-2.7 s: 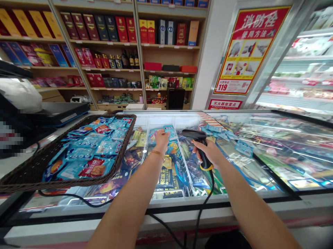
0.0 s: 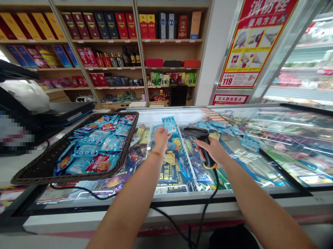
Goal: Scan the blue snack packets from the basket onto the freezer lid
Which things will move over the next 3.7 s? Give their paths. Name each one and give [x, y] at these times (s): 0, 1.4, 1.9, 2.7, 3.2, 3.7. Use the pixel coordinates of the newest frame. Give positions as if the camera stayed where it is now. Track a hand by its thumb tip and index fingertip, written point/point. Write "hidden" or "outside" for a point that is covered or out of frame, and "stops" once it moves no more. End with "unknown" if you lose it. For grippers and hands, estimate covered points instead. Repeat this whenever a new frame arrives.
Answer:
black and yellow barcode scanner: [202, 141] [269, 131] [237, 132] [193, 137] [198, 137] [193, 140]
blue snack packet: hidden hidden hidden hidden [168, 116] [163, 126]
right hand: [194, 140]/[196, 143] [258, 126]/[258, 129] [228, 129]/[230, 132] [187, 136]/[187, 137] [191, 135]/[191, 136] [186, 139]/[189, 141]

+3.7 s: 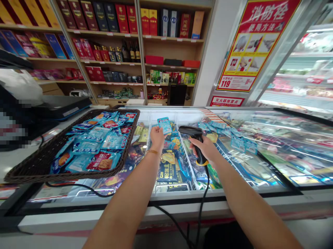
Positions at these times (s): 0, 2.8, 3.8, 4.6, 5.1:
black and yellow barcode scanner: [196, 140] [203, 137] [201, 139] [200, 139] [247, 128]
blue snack packet: hidden hidden [168, 125] [169, 125] [210, 124]
right hand: [189, 139]/[192, 141] [196, 135]/[199, 139] [193, 137]/[196, 142] [193, 138]/[196, 141] [237, 125]/[241, 130]

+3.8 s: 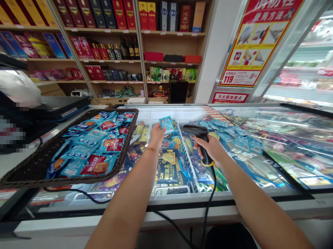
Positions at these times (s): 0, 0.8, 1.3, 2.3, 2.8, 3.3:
black and yellow barcode scanner: [201, 139] [200, 140] [251, 127] [199, 131] [197, 134] [204, 134]
blue snack packet: [166, 124] [168, 125] [211, 122] hidden hidden hidden
blue snack packet: hidden hidden hidden hidden [111, 102] [170, 120]
left hand: [169, 128]/[166, 126] [171, 128]/[168, 126] [214, 122]/[209, 121] unknown
right hand: [193, 138]/[196, 142] [193, 138]/[196, 142] [240, 124]/[245, 129] [191, 129]/[195, 134] [189, 132]/[193, 137] [196, 133]/[197, 135]

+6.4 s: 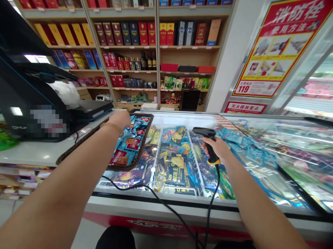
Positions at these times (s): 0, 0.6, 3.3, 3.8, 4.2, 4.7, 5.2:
black and yellow barcode scanner: [209, 140] [212, 141] [231, 138] [208, 141] [209, 142] [212, 143] [207, 146]
right hand: [201, 138]/[203, 142] [205, 138]/[206, 141] [223, 136]/[225, 140] [201, 139]/[203, 142] [203, 140]/[205, 145] [205, 141]/[204, 142] [200, 144]/[204, 150]

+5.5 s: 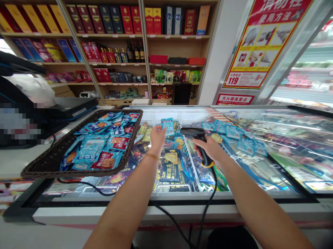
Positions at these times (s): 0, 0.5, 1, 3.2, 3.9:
black and yellow barcode scanner: [199, 141] [221, 135] [266, 139] [201, 140] [203, 139]
blue snack packet: [168, 127] [187, 126] [229, 126] hidden hidden
left hand: [167, 128]/[162, 127] [187, 127]/[183, 128] [233, 128]/[227, 124] [171, 126]/[170, 127] [175, 125]/[172, 127]
right hand: [192, 140]/[196, 145] [212, 133]/[216, 140] [254, 135]/[258, 142] [193, 139]/[197, 145] [195, 138]/[199, 143]

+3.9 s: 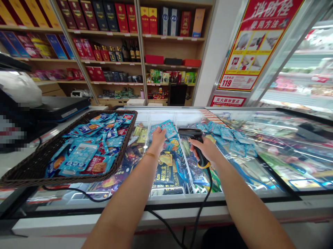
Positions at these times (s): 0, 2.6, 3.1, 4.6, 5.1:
black and yellow barcode scanner: [196, 142] [202, 140] [197, 142] [230, 131] [211, 136]
right hand: [189, 141]/[193, 145] [194, 138]/[198, 140] [189, 141]/[192, 145] [223, 126]/[225, 132] [203, 134]/[204, 136]

